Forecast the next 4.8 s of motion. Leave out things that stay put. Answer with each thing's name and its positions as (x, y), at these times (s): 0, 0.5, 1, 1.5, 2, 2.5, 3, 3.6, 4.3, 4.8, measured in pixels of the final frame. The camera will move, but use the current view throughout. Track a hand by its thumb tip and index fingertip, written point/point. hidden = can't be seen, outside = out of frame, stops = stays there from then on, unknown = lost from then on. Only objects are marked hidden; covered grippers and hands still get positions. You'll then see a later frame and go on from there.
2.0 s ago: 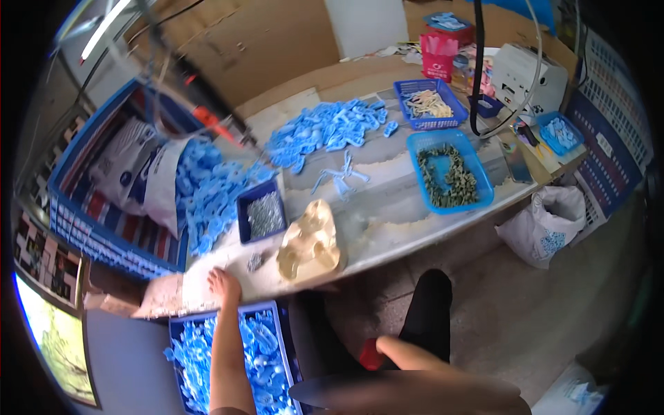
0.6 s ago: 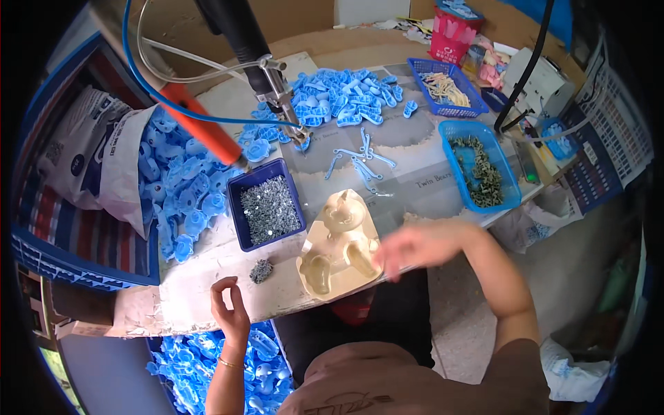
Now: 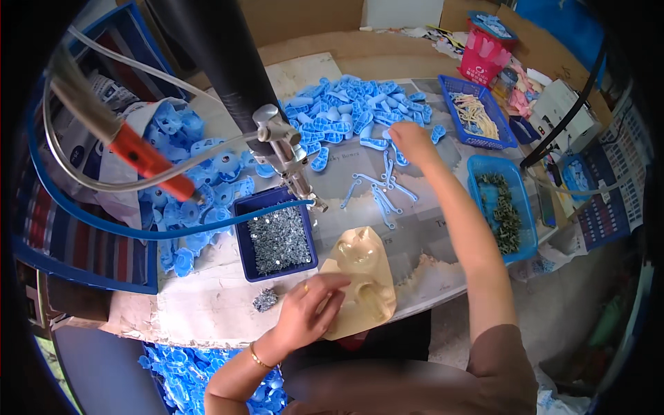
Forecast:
blue toy animal body shell: hidden hidden hidden hidden (168, 263) (168, 263) (195, 287) (348, 289) (343, 289) (356, 283)
blue toy leg piece: hidden (342, 272) (316, 304) (302, 313) (326, 324) stops
blue toy leg piece: hidden hidden (412, 166) (341, 306) (368, 297) (371, 302) (375, 310) stops
left hand: (338, 298)/(343, 280) (345, 284)/(341, 268) (319, 335)/(318, 310) (317, 333)/(307, 314) (382, 322)/(373, 298) (203, 276)/(191, 266) (178, 315)/(181, 306) (325, 322)/(304, 287) (323, 326)/(314, 292) (338, 293)/(348, 266)
right hand: (384, 136)/(390, 131) (405, 168)/(401, 156) (418, 171)/(409, 165) (351, 333)/(343, 321) (393, 291)/(391, 282) (373, 302)/(369, 297) (338, 313)/(328, 295) (366, 317)/(349, 314) (372, 253)/(365, 249) (391, 232)/(397, 227)

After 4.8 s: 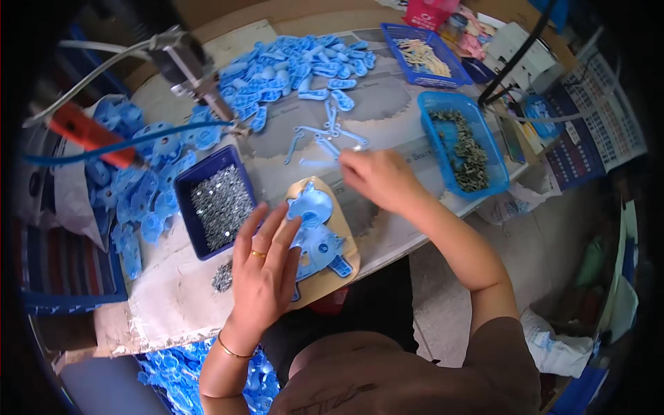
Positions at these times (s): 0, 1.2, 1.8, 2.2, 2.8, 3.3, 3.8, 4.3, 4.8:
blue toy animal body shell: (314, 239) (314, 239) (314, 239) (314, 239) (314, 239) (306, 248) (309, 247) (307, 247) (307, 252)
thin blue plastic link rod: (320, 163) (296, 248) (309, 245) (312, 256) (315, 263) (304, 252) (306, 251) (305, 251) hidden
small metal spring: hidden hidden (324, 212) (304, 252) (309, 260) (313, 252) (314, 252) hidden hidden
left hand: (295, 251)/(299, 219) (283, 259)/(289, 252) (301, 253)/(299, 245) (310, 260)/(299, 259) (312, 263)/(303, 259) (301, 275)/(279, 237) (296, 264)/(284, 247) (297, 265)/(288, 263) (291, 257)/(286, 255)
right hand: (345, 178)/(351, 172) (442, 130)/(440, 125) (350, 212)/(332, 205) (323, 241)/(310, 234) (320, 246)/(320, 244) (328, 238)/(326, 226) (326, 240)/(326, 229) (327, 243)/(325, 236) (154, 210)/(148, 160)

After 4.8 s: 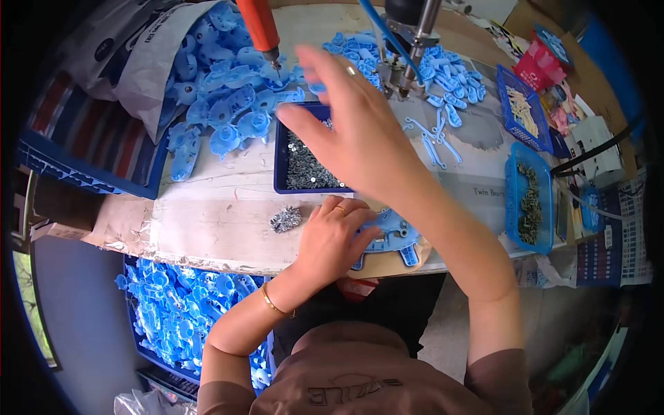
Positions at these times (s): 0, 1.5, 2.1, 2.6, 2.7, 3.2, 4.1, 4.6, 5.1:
orange electric screwdriver: (256, 19) (383, 90) (394, 132) (400, 145) (396, 146) (252, 85) stops
black screwdriver with blue feed tube: (410, 21) (410, 21) (410, 21) (410, 21) (410, 21) (410, 21) (503, 110) (474, 66) outside
blue toy animal body shell: (389, 228) (385, 228) (380, 235) (367, 235) (366, 234) (384, 224) (397, 216) (399, 219) hidden
left hand: (370, 226)/(366, 223) (364, 208)/(357, 199) (371, 253)/(360, 207) (369, 249)/(359, 206) (370, 249)/(359, 205) (353, 247)/(346, 221) (385, 251)/(393, 237) (384, 254)/(391, 243) (209, 338)/(194, 315)
right hand: (285, 113)/(305, 65) (342, 145)/(340, 117) (351, 189)/(348, 156) (351, 196)/(352, 166) (350, 196)/(352, 165) (410, 88)/(418, 41) (451, 135)/(457, 65) (488, 4)/(477, 1) (375, 93)/(367, 90)

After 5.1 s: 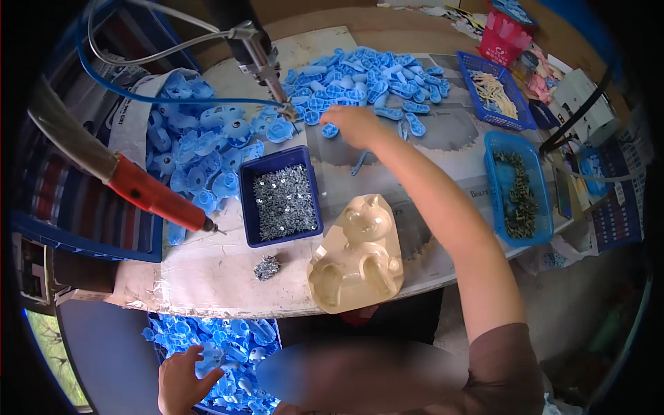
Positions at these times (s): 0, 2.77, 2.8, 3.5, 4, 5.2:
blue toy animal body shell: hidden (329, 298) (342, 295) (363, 250) (368, 255) (366, 249)
thin blue plastic link rod: hidden hidden hidden (401, 175) (410, 169) (361, 268)
left hand: (220, 376)/(206, 358) (285, 307)/(284, 281) (293, 309)/(285, 280) (336, 293)/(326, 250) (342, 293)/(347, 269) (353, 272)/(350, 264)
right hand: (335, 125)/(327, 123) (346, 337)/(331, 318) (357, 329)/(340, 314) (374, 283)/(352, 270) (419, 178)/(422, 177) (506, 194)/(505, 189)

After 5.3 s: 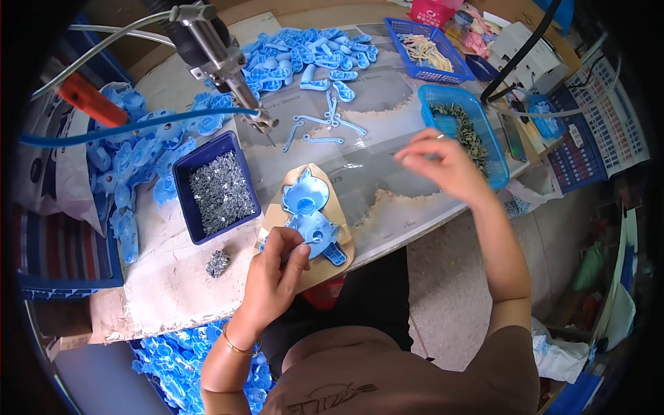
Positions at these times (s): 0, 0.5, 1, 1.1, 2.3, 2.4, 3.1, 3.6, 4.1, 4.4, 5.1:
orange electric screwdriver: (91, 102) (91, 102) (91, 102) (91, 102) (91, 102) (91, 102) (158, 127) (167, 146) (180, 144) (187, 143) (233, 170)
blue toy animal body shell: (310, 225) (310, 225) (310, 225) (306, 231) (307, 249) (307, 254) (283, 245) (283, 245) (283, 245) (283, 245) (290, 251)
small metal spring: (396, 158) (324, 231) (317, 233) (322, 230) hidden hidden (320, 231) stops
left hand: (303, 247)/(298, 244) (322, 249)/(308, 245) (312, 254)/(301, 237) (302, 256)/(285, 227) (292, 247)/(284, 242) (290, 243)/(279, 230) (240, 202)/(228, 205) (256, 221)/(245, 219) (270, 229)/(260, 225) (274, 235)/(267, 230) (301, 255)/(267, 221)
right hand: (410, 161)/(404, 158) (329, 235)/(324, 231) (320, 239)/(311, 224) (322, 228)/(315, 212) (276, 229)/(272, 214) (166, 241)/(158, 190) (144, 158)/(147, 127) (162, 193)/(159, 161) (175, 193)/(170, 166) (181, 198)/(174, 172) (233, 230)/(224, 203)

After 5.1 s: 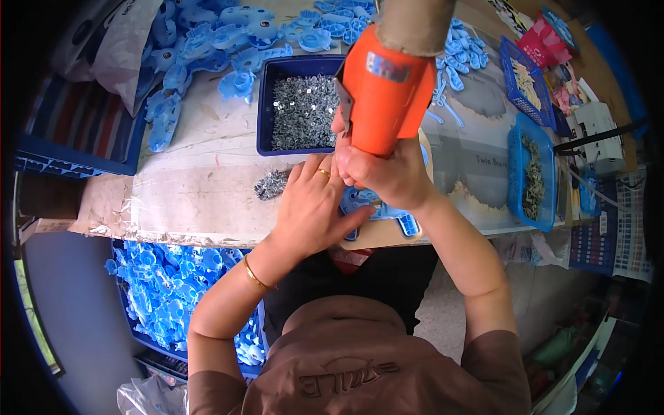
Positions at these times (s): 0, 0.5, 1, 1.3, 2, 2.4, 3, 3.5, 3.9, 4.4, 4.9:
orange electric screwdriver: (384, 93) (368, 67) (212, 18) stops
black screwdriver with blue feed tube: (385, 9) (385, 9) outside (492, 63) (493, 89) outside outside stops
blue toy animal body shell: (373, 203) (367, 201) (397, 188) (397, 186) (403, 192) (402, 184) hidden hidden hidden hidden hidden
blue toy leg piece: hidden hidden hidden hidden hidden hidden (449, 68) (414, 195) (354, 219) (344, 219) (353, 216)
blue toy leg piece: hidden hidden hidden hidden hidden hidden hidden hidden hidden (460, 70) (405, 214)
left hand: (368, 211)/(349, 163) (370, 204)/(352, 156) (378, 230)/(380, 206) (383, 226)/(387, 204) (383, 222)/(389, 203) (373, 223)/(378, 211) (181, 302)/(161, 271) (391, 209)/(418, 164) (340, 233)/(362, 215) (342, 245)/(350, 222) (289, 190)/(295, 174)
right hand: (338, 156)/(333, 122) (321, 150)/(327, 95) unknown

